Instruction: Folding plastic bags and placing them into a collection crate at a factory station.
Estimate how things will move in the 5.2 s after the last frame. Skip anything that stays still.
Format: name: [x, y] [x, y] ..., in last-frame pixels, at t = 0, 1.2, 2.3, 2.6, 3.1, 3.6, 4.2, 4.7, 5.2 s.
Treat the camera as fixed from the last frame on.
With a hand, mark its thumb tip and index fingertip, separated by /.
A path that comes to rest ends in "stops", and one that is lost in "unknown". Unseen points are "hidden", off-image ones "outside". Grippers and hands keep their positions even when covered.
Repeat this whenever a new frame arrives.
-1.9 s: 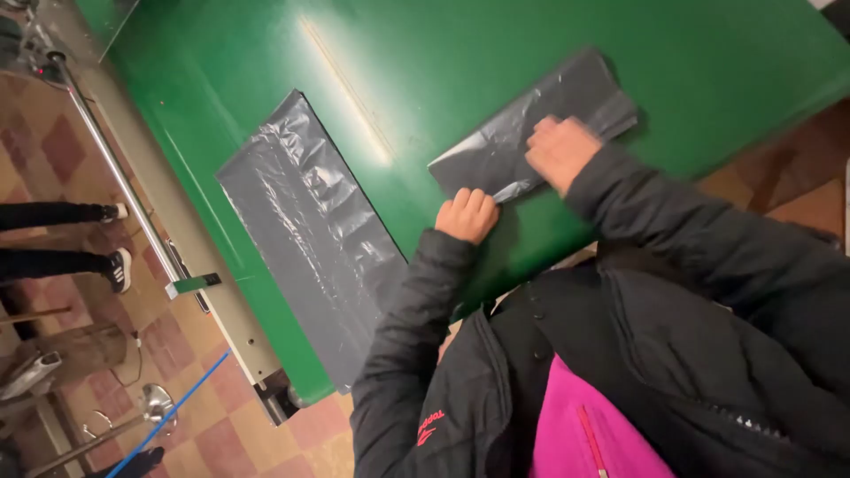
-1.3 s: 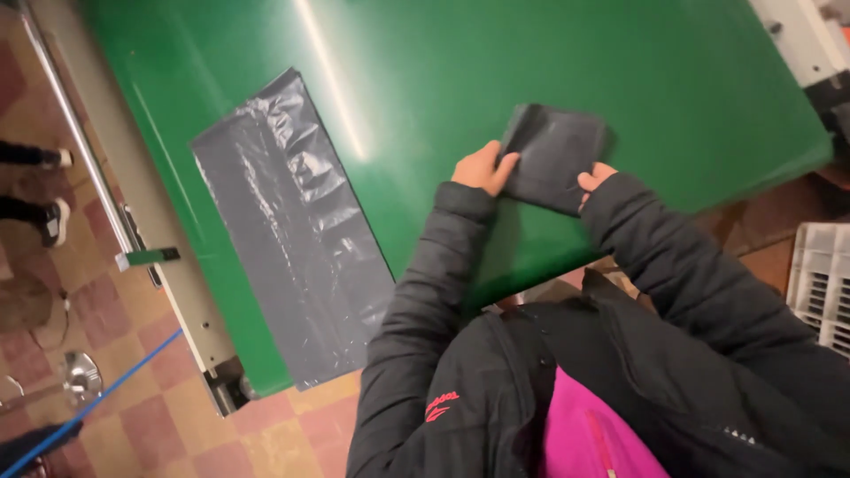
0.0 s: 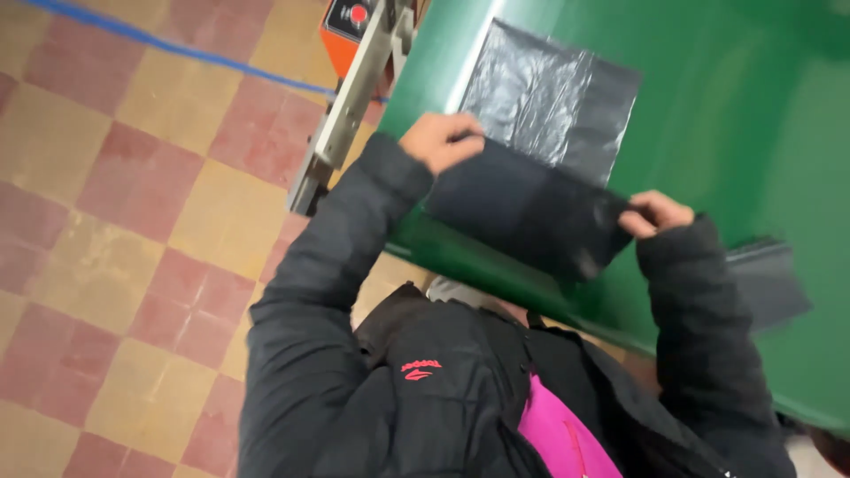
dark gray plastic bag: [768, 284] [768, 284] [768, 284] [768, 284] [768, 284] [768, 284] [748, 296] [836, 373] outside
dark gray plastic bag: [534, 166] [519, 170] [520, 149] [521, 148] [526, 207] [563, 209] [743, 288] [809, 350] outside
left hand: [480, 144]/[479, 136] [438, 88]/[480, 109] [426, 87]/[440, 90] [449, 158]/[464, 133] [514, 154]/[502, 195] [569, 192]/[560, 176] [762, 275]/[746, 254] [829, 333]/[844, 319] outside
right hand: [624, 216]/[627, 210] [578, 203]/[572, 187] [562, 195]/[557, 184] [561, 200]/[558, 185] [511, 259]/[504, 236] [567, 228]/[572, 227] [770, 314]/[803, 319] outside outside

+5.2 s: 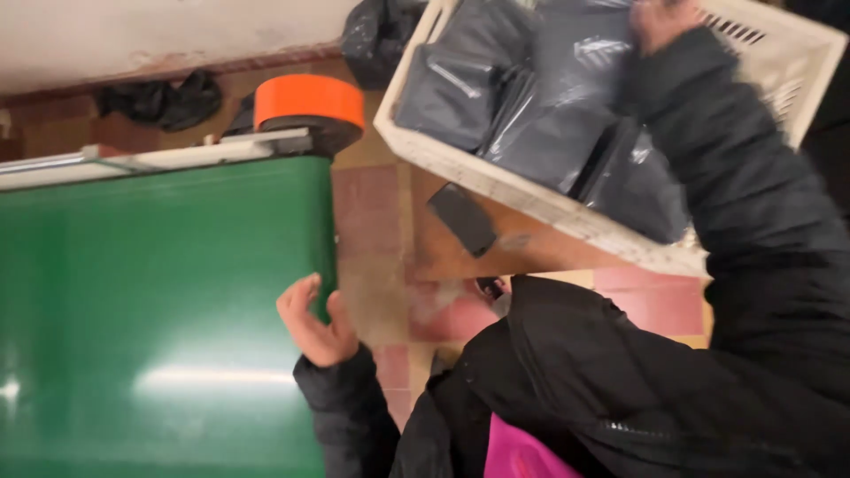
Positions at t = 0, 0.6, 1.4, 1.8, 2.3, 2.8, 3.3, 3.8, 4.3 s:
dark gray plastic bag: [584, 56] [595, 29] hidden hidden hidden hidden hidden hidden hidden
dark gray plastic bag: [584, 50] [593, 24] hidden hidden hidden hidden hidden hidden hidden
dark gray plastic bag: hidden [8, 319] [176, 371] [203, 407] [206, 344] [195, 349] [184, 396] [193, 406] [250, 323]
left hand: [335, 292]/[313, 281] [335, 324]/[315, 317] [305, 389]/[286, 387] [294, 466]/[284, 460] [155, 413]/[150, 409] [154, 414]/[154, 421] [166, 463]/[188, 399] [253, 436]/[241, 443] [217, 349]/[248, 341]
right hand: [655, 17]/[655, 24] outside [332, 324]/[287, 314] [353, 254]/[332, 260] [143, 296]/[133, 286] [163, 306]/[140, 297] [190, 345]/[176, 356] [246, 347]/[216, 355] [294, 303]/[297, 303]

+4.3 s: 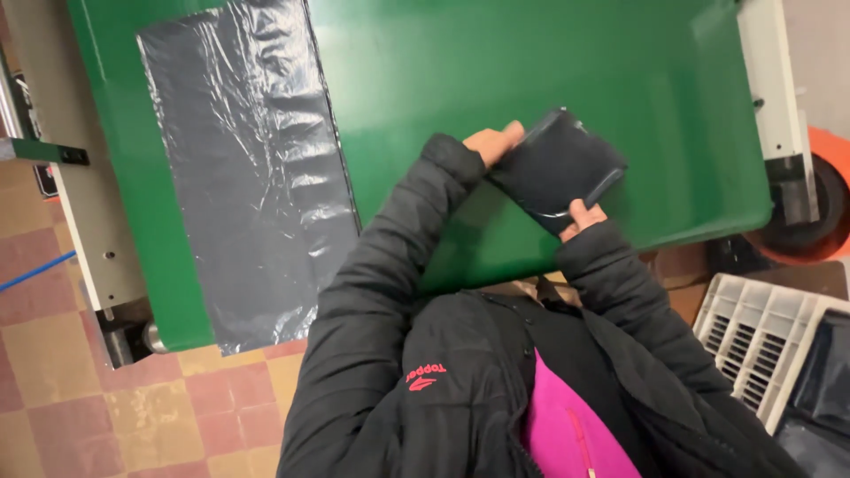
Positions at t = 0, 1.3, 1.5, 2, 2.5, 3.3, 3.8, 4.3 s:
dark gray plastic bag: [247, 173] [292, 199] [306, 186] [318, 161] [300, 155] [313, 198] [378, 195] [370, 195]
left hand: [521, 132]/[519, 155] [212, 341]/[213, 330] [176, 223]/[182, 218] [200, 94]/[196, 95] [163, 137]/[234, 131] [255, 272]/[260, 262] [314, 179]/[321, 191] [329, 185]/[317, 173]
right hand: [572, 205]/[562, 201] [416, 287]/[392, 278] [373, 190]/[374, 177] [317, 83]/[316, 53] [296, 96]/[294, 83] [289, 262]/[263, 233] [388, 225]/[390, 233] [384, 225]/[394, 225]

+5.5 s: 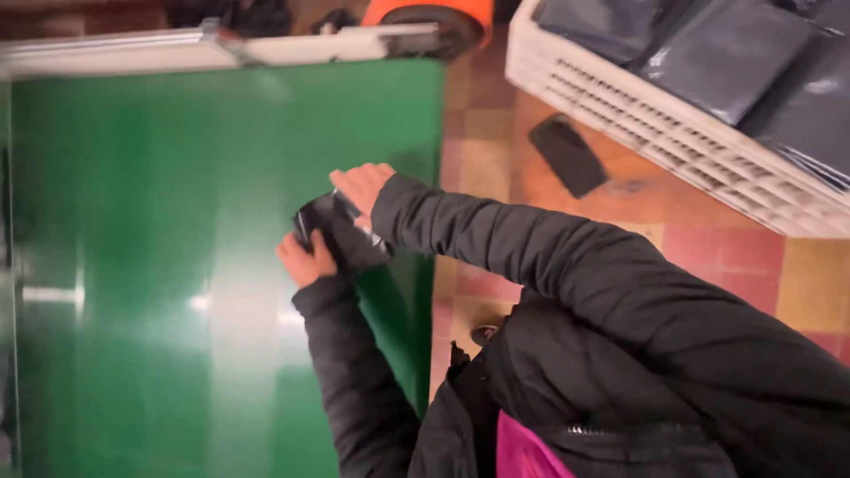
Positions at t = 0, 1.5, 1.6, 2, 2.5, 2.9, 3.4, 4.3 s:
dark gray plastic bag: hidden [85, 180] [85, 180] [85, 180] [323, 183] [326, 216] [321, 205] [320, 226]
left hand: [319, 229]/[305, 231] [454, 212]/[442, 201] [448, 223]/[434, 214] [429, 327]/[410, 323] [414, 276]/[391, 262] [405, 276]/[398, 263] [240, 270]/[237, 271] [280, 329]/[297, 281]

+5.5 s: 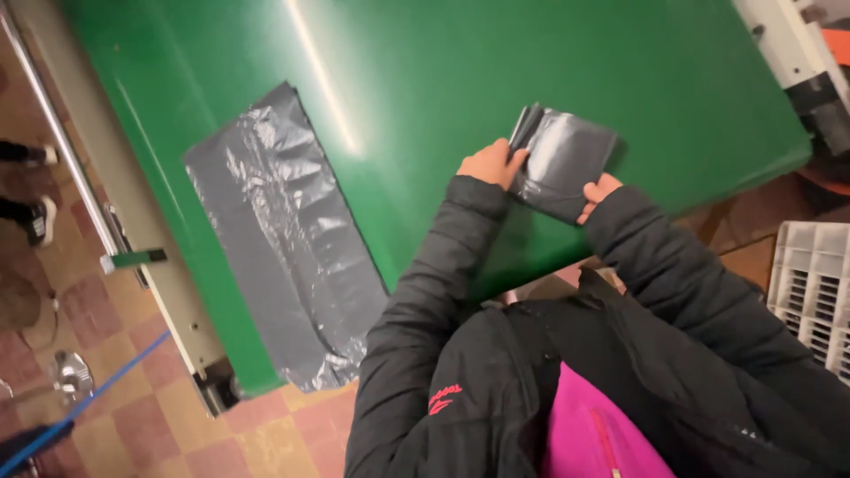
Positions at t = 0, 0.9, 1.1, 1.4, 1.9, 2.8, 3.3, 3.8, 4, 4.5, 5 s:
dark gray plastic bag: [563, 162] [584, 135] [584, 135] [584, 135] [584, 135] [584, 135] [584, 135] [584, 135] [584, 135] [584, 135] [578, 167]
dark gray plastic bag: [286, 236] [309, 233] [309, 235] [328, 229] [363, 187] [351, 229] [338, 240] [408, 216] [412, 218] [516, 169] [573, 152]
left hand: [529, 152]/[507, 157] [308, 381]/[296, 362] [298, 369]/[284, 365] [284, 372]/[278, 354] [252, 185]/[243, 178] [243, 239]/[278, 225] [296, 305]/[293, 302] [343, 219]/[356, 237] [352, 230]/[341, 229] [451, 198]/[439, 189] [559, 147]/[540, 141]
right hand: [585, 182]/[574, 175] [398, 340]/[363, 334] [388, 330]/[359, 321] [411, 259]/[400, 248] [336, 135]/[336, 107] [363, 268]/[353, 268] [334, 313]/[304, 293] [401, 253]/[395, 241] [396, 250]/[398, 235] [520, 197]/[568, 166] [601, 165]/[644, 131]

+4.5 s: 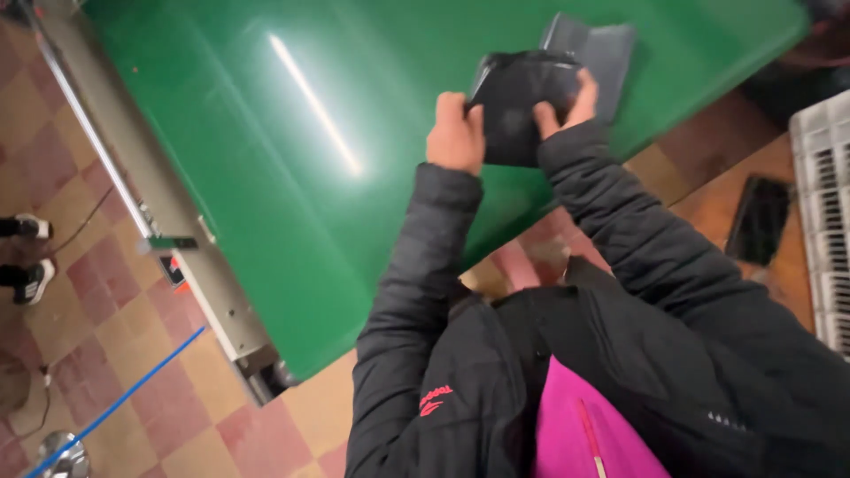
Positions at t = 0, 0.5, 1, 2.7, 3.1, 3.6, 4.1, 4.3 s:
dark gray plastic bag: [598, 56] [579, 99] [635, 106] hidden hidden hidden hidden hidden
dark gray plastic bag: [523, 106] [580, 89] [643, 96] hidden hidden hidden hidden hidden
dark gray plastic bag: hidden hidden hidden outside outside [595, 20] outside outside
left hand: [477, 107]/[464, 101] [560, 77]/[541, 76] [618, 77]/[613, 58] [651, 179]/[647, 160] [562, 214]/[554, 188] [592, 155]/[598, 130] [576, 104]/[573, 98] [519, 41]/[515, 45]
right hand: [537, 108]/[577, 68] [601, 89]/[634, 47] [654, 89]/[725, 16] outside [657, 115]/[666, 100] [678, 117]/[655, 107] [736, 45]/[723, 29] outside

